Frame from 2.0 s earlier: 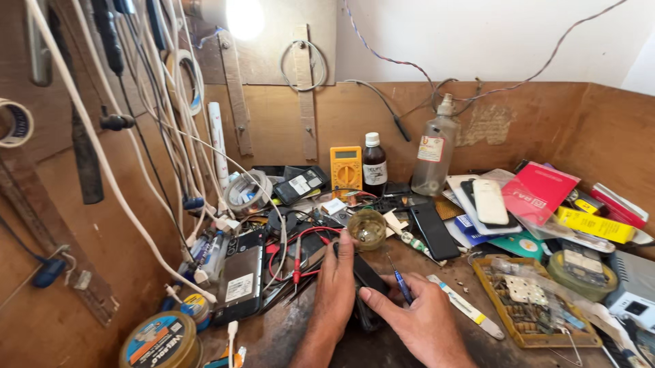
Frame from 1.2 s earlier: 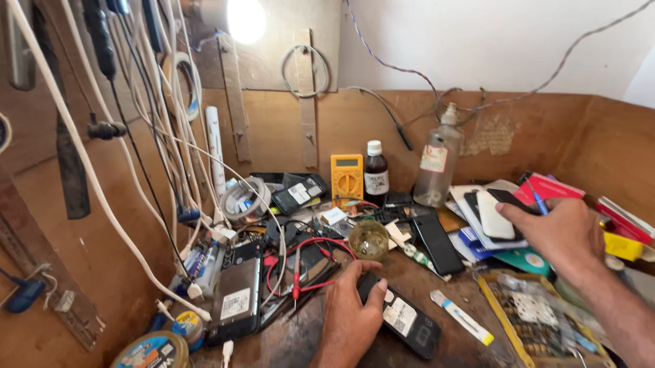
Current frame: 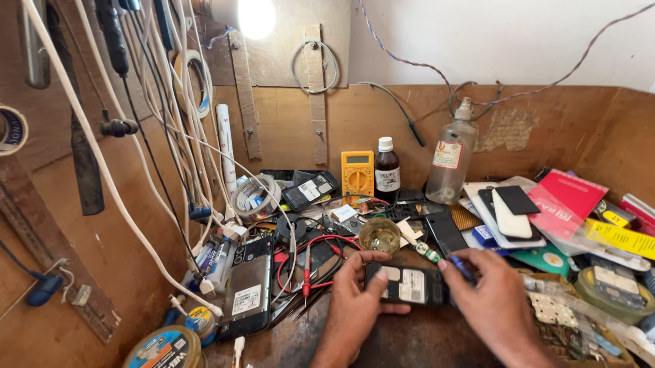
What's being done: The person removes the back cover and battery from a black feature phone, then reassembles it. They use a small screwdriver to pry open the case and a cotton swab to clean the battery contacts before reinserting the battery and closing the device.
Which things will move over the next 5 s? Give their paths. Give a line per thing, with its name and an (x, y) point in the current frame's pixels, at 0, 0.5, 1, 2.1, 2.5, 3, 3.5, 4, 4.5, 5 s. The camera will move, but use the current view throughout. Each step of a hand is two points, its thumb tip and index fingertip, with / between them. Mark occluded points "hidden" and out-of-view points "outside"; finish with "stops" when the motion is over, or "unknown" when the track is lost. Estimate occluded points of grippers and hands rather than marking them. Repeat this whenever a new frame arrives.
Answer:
black feature phone: (405, 284) (398, 279) (393, 278) (370, 295) (379, 291) (382, 293) (382, 292) (381, 292) (374, 287) (381, 293)
small blue screwdriver: (460, 266) (483, 291) (498, 324) (506, 332) (480, 316) (498, 339) stops
white and yellow blade cutter: (479, 325) (479, 325) (479, 325) (479, 325) (475, 325) (465, 319) (445, 320) (396, 288) (387, 284) (414, 304)
left hand: (385, 272)/(387, 256) (363, 266)/(376, 254) (377, 284)/(369, 261) (373, 288)/(345, 250) (378, 288)/(365, 260) (381, 293)/(368, 267) (383, 292)/(359, 244) stops
right hand: (446, 268)/(455, 261) (450, 288)/(465, 273) (464, 276)/(458, 258) (506, 272)/(504, 259) (446, 304)/(463, 297) (445, 303)/(469, 296) (426, 278)/(428, 269) (397, 274)/(402, 264) (395, 279)/(397, 266) (394, 268)/(396, 269)

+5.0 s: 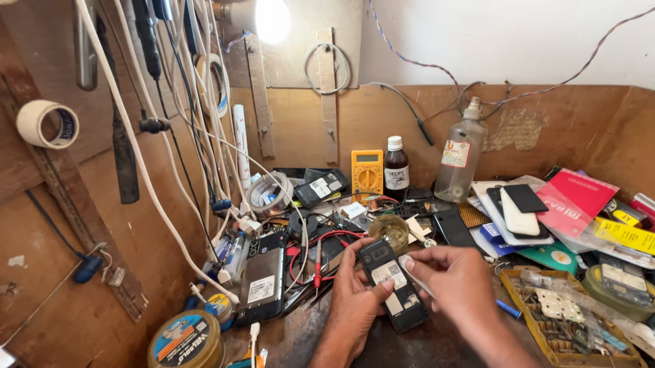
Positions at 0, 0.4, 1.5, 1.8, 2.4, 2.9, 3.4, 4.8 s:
black feature phone: (393, 284) (389, 283) (387, 276) (387, 276) (388, 275) (394, 264) (391, 262) (393, 268)
white and yellow blade cutter: (425, 286) (425, 286) (427, 287) (432, 293) (442, 305) (438, 284) (437, 289) (442, 329)
left hand: (394, 283)/(372, 241) (392, 284)/(373, 242) (389, 278)/(369, 244) (388, 276)/(370, 245) (384, 274)/(371, 246) (394, 270)/(383, 243) (393, 269)/(386, 246) (395, 277)/(388, 251)
right hand: (405, 262)/(407, 263) (406, 266)/(405, 256) (418, 284)/(420, 268) (416, 289)/(416, 272) (426, 276)/(422, 267) (427, 277)/(427, 261) (423, 276)/(425, 259) (424, 284)/(423, 276)

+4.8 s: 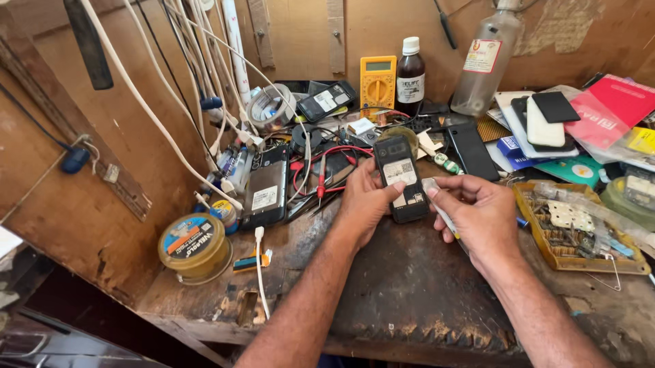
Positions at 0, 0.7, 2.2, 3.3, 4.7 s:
black feature phone: (400, 179) (408, 186) (408, 191) (409, 201) (415, 200)
white and yellow blade cutter: (448, 220) (434, 181) (446, 203) (444, 198) (451, 199)
left hand: (401, 188)/(396, 163) (408, 193)/(390, 141) (410, 194)/(395, 145) (405, 188)/(401, 157) (412, 185)/(406, 155)
right hand: (432, 192)/(431, 185) (431, 181)/(433, 171) (430, 176)/(428, 174) (431, 173)/(427, 173) (440, 171)/(439, 165)

